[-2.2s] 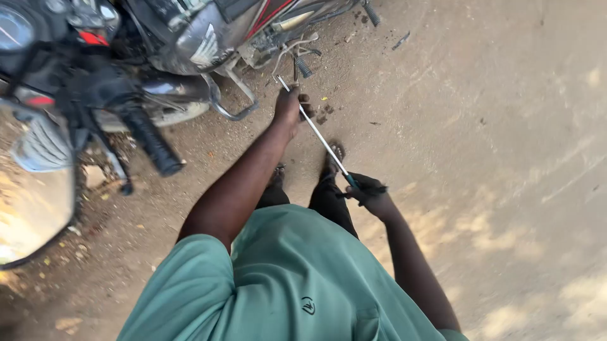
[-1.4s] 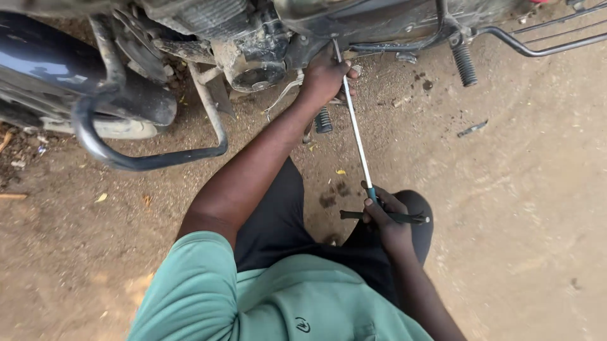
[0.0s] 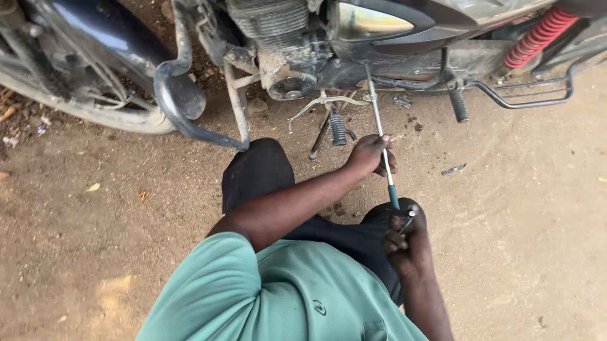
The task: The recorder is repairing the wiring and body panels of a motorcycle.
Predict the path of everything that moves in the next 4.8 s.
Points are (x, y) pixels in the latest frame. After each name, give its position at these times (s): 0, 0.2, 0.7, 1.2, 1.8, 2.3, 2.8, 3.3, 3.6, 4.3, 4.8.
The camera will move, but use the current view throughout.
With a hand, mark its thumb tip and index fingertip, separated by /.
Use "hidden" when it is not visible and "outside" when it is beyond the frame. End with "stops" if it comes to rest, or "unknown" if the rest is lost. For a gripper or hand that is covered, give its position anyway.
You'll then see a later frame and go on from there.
T-handle socket wrench: (384, 152) (384, 151) (381, 151) (384, 151) (365, 150) (368, 147) (370, 148) (471, 200) (434, 240) (404, 220) (404, 220)
grey motorcycle side panel: (422, 26) (422, 26) (422, 26) (422, 26) (422, 26) (422, 26) (422, 26) (422, 26) (422, 26) (422, 26) (467, 26)
left hand: (384, 138)/(389, 149) (382, 137)/(390, 147) (376, 129)/(387, 138) (373, 121)/(388, 129) (367, 118)/(376, 125) (366, 104)/(380, 105) (358, 78)/(373, 81) (357, 71)/(367, 72) (352, 92)/(363, 99) (335, 38)/(310, 26) (340, 17)/outside
right hand: (419, 212)/(401, 218) (402, 211)/(385, 216) (396, 231)/(404, 212) (366, 234)/(364, 211) (357, 193)/(351, 188) (366, 199)/(362, 192) (366, 199)/(377, 199) (437, 243)/(444, 239) (421, 270)/(420, 268) (427, 188)/(426, 184) (394, 40)/(399, 10)

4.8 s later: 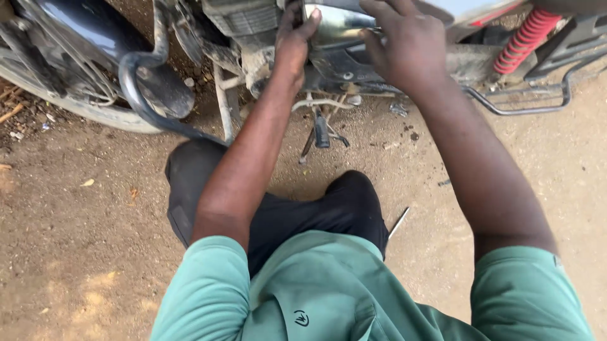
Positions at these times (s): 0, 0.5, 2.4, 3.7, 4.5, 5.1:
grey motorcycle side panel: (438, 21) outside (458, 237) (415, 235) (407, 235) (407, 235)
dusty fuse holder with wires: hidden hidden (352, 42) hidden (358, 7) (356, 22)
left hand: (317, 15)/(295, 1) (315, 3)/outside outside unknown
right hand: (360, 32)/(362, 1) (333, 22)/outside (530, 276)/(506, 267) (433, 277)/(423, 274) outside (373, 17)/outside

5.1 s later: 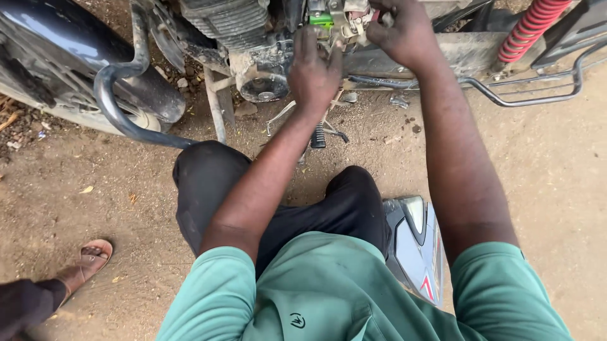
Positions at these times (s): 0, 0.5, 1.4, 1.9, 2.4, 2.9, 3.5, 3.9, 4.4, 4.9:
dusty fuse holder with wires: (352, 28) (356, 33) (363, 33) (366, 30) (363, 37) (367, 32) (351, 46) (355, 44) (357, 43) (366, 49)
small bent metal tool: hidden hidden hidden hidden (378, 63) (357, 125) hidden hidden hidden outside
left hand: (341, 40)/(328, 29) (358, 44)/(345, 20) (362, 43)/(355, 24) (358, 39)/(347, 17) (355, 34)/(348, 17) (360, 42)/(349, 14) (362, 53)/(352, 19) (367, 51)/(354, 26) (367, 52)/(353, 26) (368, 63)/(348, 26)
right hand: (368, 28)/(370, 5) (365, 29)/outside outside/(365, 5) (356, 5)/outside (361, 57)/(370, 57) (355, 128)/(357, 123) (338, 26)/outside (343, 11)/outside (345, 10)/outside outside

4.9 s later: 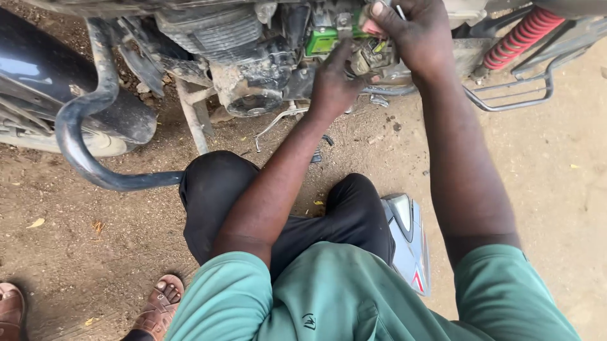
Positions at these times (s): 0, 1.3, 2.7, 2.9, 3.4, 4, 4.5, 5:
dusty fuse holder with wires: (366, 57) (372, 45) (362, 49) (362, 51) (370, 53) (373, 49) (367, 47) (361, 50)
small bent metal tool: (400, 12) (423, 188) (406, 48) (399, 52) (394, 61) (400, 62) (424, 43) (386, 85)
left hand: (377, 76)/(356, 36) (388, 55)/(355, 32) (370, 61)/(356, 37) (373, 65)/(355, 39) (379, 73)/(363, 35) (382, 69)/(362, 32) (375, 52)/(355, 32) (375, 61)/(341, 30)
right hand: (372, 10)/(370, 7) (423, 175)/(428, 177) (412, 59)/(421, 56) (403, 60)/(414, 57) (399, 76)/(400, 67) (400, 72)/(393, 72) (414, 63)/(413, 63) (388, 92)/(395, 88)

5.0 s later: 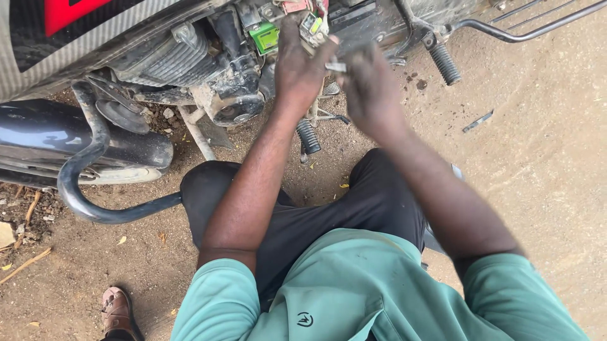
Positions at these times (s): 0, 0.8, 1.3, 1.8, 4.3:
dusty fuse holder with wires: (314, 30) (322, 35) stops
small bent metal tool: (337, 66) (342, 32) (345, 56) (337, 36) hidden
left hand: (329, 38)/(289, 15) (342, 50)/(308, 11) (342, 49)/(308, 17) (330, 42)/(306, 11) (337, 58)/(311, 15)
right hand: (342, 73)/(348, 67) (346, 41)/(350, 53) (339, 40)/(336, 58) (338, 41)/(355, 32) (351, 29)/(361, 29)

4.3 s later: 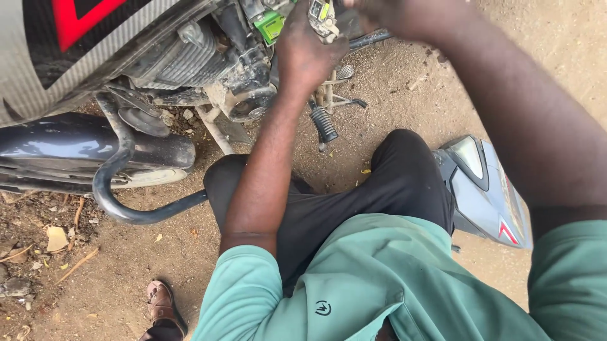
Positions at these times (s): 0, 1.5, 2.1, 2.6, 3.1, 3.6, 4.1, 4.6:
dusty fuse holder with wires: (323, 19) (314, 27) (303, 25) (297, 25) (318, 28) (328, 12) stops
left hand: (342, 41)/outside (329, 24)/(305, 12) (314, 36)/(303, 25) (323, 49)/(309, 1) (334, 46)/(305, 2) (347, 41)/outside (350, 41)/outside (348, 41)/outside
right hand: (353, 9)/(365, 7) (332, 31)/(346, 33) (318, 25)/(330, 28) (305, 22)/(319, 8) (328, 5)/outside (352, 3)/outside outside outside

